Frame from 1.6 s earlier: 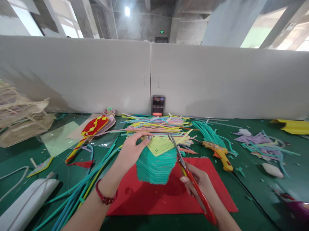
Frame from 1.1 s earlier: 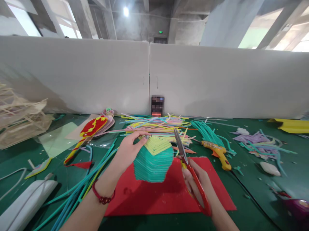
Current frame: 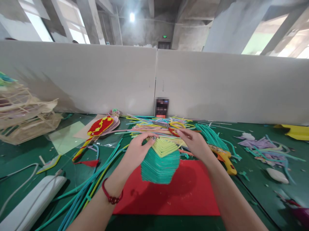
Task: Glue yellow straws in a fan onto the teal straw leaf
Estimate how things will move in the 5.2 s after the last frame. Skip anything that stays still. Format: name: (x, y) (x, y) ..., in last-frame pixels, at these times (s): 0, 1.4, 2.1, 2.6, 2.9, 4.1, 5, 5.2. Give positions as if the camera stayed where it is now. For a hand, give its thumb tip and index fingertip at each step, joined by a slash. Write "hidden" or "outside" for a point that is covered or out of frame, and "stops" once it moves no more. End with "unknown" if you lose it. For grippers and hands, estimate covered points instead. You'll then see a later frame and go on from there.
teal straw leaf with yellow fan: (161, 161) (169, 159) (168, 155) (167, 158) (176, 175) (170, 181) stops
left hand: (155, 138)/(159, 138) (164, 145)/(165, 137) (168, 147)/(165, 139) (165, 142)/(163, 138) (165, 154)/(165, 148) (165, 150)/(167, 146) (170, 148)/(167, 148) (171, 147)/(167, 149)
right hand: (178, 131)/(173, 131) (178, 140)/(177, 144) (174, 145)/(173, 142) (172, 146)/(172, 144) (176, 153)/(176, 152) (172, 148)/(168, 150) (175, 150)/(174, 154) (174, 151)/(173, 153)

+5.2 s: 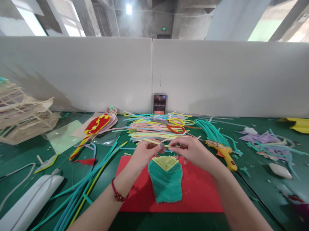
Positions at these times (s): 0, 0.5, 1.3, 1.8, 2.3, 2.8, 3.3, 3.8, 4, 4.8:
short pale yellow straw: (165, 146) (165, 147) (168, 149) (171, 168) (175, 179) (172, 169) (167, 180) (171, 176) stops
left hand: (167, 145)/(163, 147) (170, 148)/(165, 148) (168, 150)/(165, 150) (171, 168)/(170, 166) (166, 173)/(169, 174) (155, 167)/(152, 164) (153, 160)/(156, 160) (157, 163)/(158, 163) (156, 163)/(157, 164) (175, 196)/(170, 173)
right hand: (170, 148)/(169, 151) (170, 147)/(168, 151) (182, 136)/(181, 127) (177, 151)/(174, 156) (181, 162)/(179, 170) (181, 159)/(180, 165) (170, 166)/(173, 177) (180, 162)/(183, 164) (179, 162)/(183, 162) (178, 163)/(180, 164)

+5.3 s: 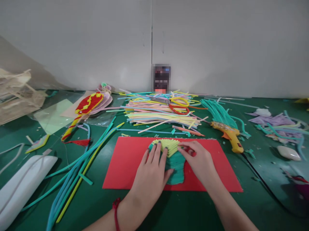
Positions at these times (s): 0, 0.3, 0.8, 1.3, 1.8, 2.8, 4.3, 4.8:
short pale yellow straw: (169, 156) (169, 156) (169, 157) (169, 154) (171, 158) (170, 154) (175, 167) (173, 170)
left hand: (171, 167)/(167, 150) (168, 160)/(168, 149) (178, 176)/(175, 155) (165, 155)/(168, 146) (169, 161)/(167, 159) (161, 153)/(164, 141) (182, 170)/(176, 186) (172, 156)/(179, 161)
right hand: (180, 147)/(179, 146) (185, 148)/(183, 146) (187, 143)/(186, 143) (192, 139)/(191, 142) (191, 142)/(189, 143) (193, 142)/(191, 143) (176, 155)/(178, 160) (184, 149)/(182, 151)

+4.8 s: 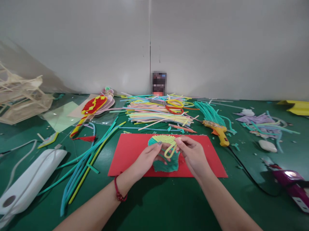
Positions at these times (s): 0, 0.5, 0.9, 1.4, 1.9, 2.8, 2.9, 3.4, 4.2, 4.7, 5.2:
short pale yellow straw: (168, 157) (167, 164) (168, 162) (166, 157) (167, 155) (166, 153) (166, 153) (167, 155) (170, 154) (166, 160) (167, 154)
left hand: (166, 144)/(173, 151) (170, 152)/(173, 166) (171, 151)/(173, 168) (170, 150)/(168, 165) (169, 148)/(170, 164) (170, 149)/(166, 161) (170, 149)/(166, 160) (170, 149)/(171, 160) (170, 153)/(168, 164) (169, 151)/(170, 165) (170, 151)/(164, 165)
right hand: (176, 140)/(175, 142) (174, 141)/(175, 145) (177, 140)/(176, 144) (177, 138)/(175, 142) (179, 136)/(178, 140) (180, 136)/(180, 141) (180, 136)/(180, 141) (178, 137)/(177, 141) (170, 141)/(165, 145) (178, 138)/(172, 146) (180, 137)/(176, 146)

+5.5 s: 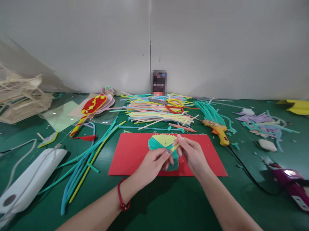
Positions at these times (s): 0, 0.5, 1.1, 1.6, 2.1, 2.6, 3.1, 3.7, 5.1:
short pale yellow straw: (170, 152) (163, 148) (168, 148) stops
left hand: (172, 149)/(172, 165) (160, 144)/(163, 157) (166, 155)/(170, 151) (165, 152)/(168, 151) (163, 150)/(168, 145) (161, 148)/(165, 147) (165, 154)/(166, 144) (171, 167)/(173, 147) (174, 167)/(171, 147)
right hand: (177, 137)/(173, 146) (173, 141)/(175, 157) (177, 141)/(179, 153) (178, 139)/(179, 152) (176, 136)/(176, 141) (175, 136)/(177, 143) (174, 136)/(177, 143) (174, 136)/(177, 143) (177, 140)/(178, 140)

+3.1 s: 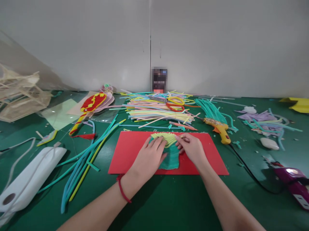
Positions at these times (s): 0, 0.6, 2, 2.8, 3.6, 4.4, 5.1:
short pale yellow straw: (167, 147) (166, 147) (167, 147) (162, 152) (148, 153) (164, 147) (166, 147)
left hand: (165, 152)/(166, 142) (171, 166)/(173, 146) (174, 166)/(172, 146) (164, 147)/(166, 143) (146, 133)/(156, 135) (155, 134)/(156, 137) (158, 141)/(160, 135)
right hand: (175, 135)/(178, 142) (175, 134)/(178, 142) (178, 139)/(179, 139) (178, 136)/(178, 140) (157, 167)/(149, 161) (176, 135)/(176, 142) (175, 135)/(176, 137)

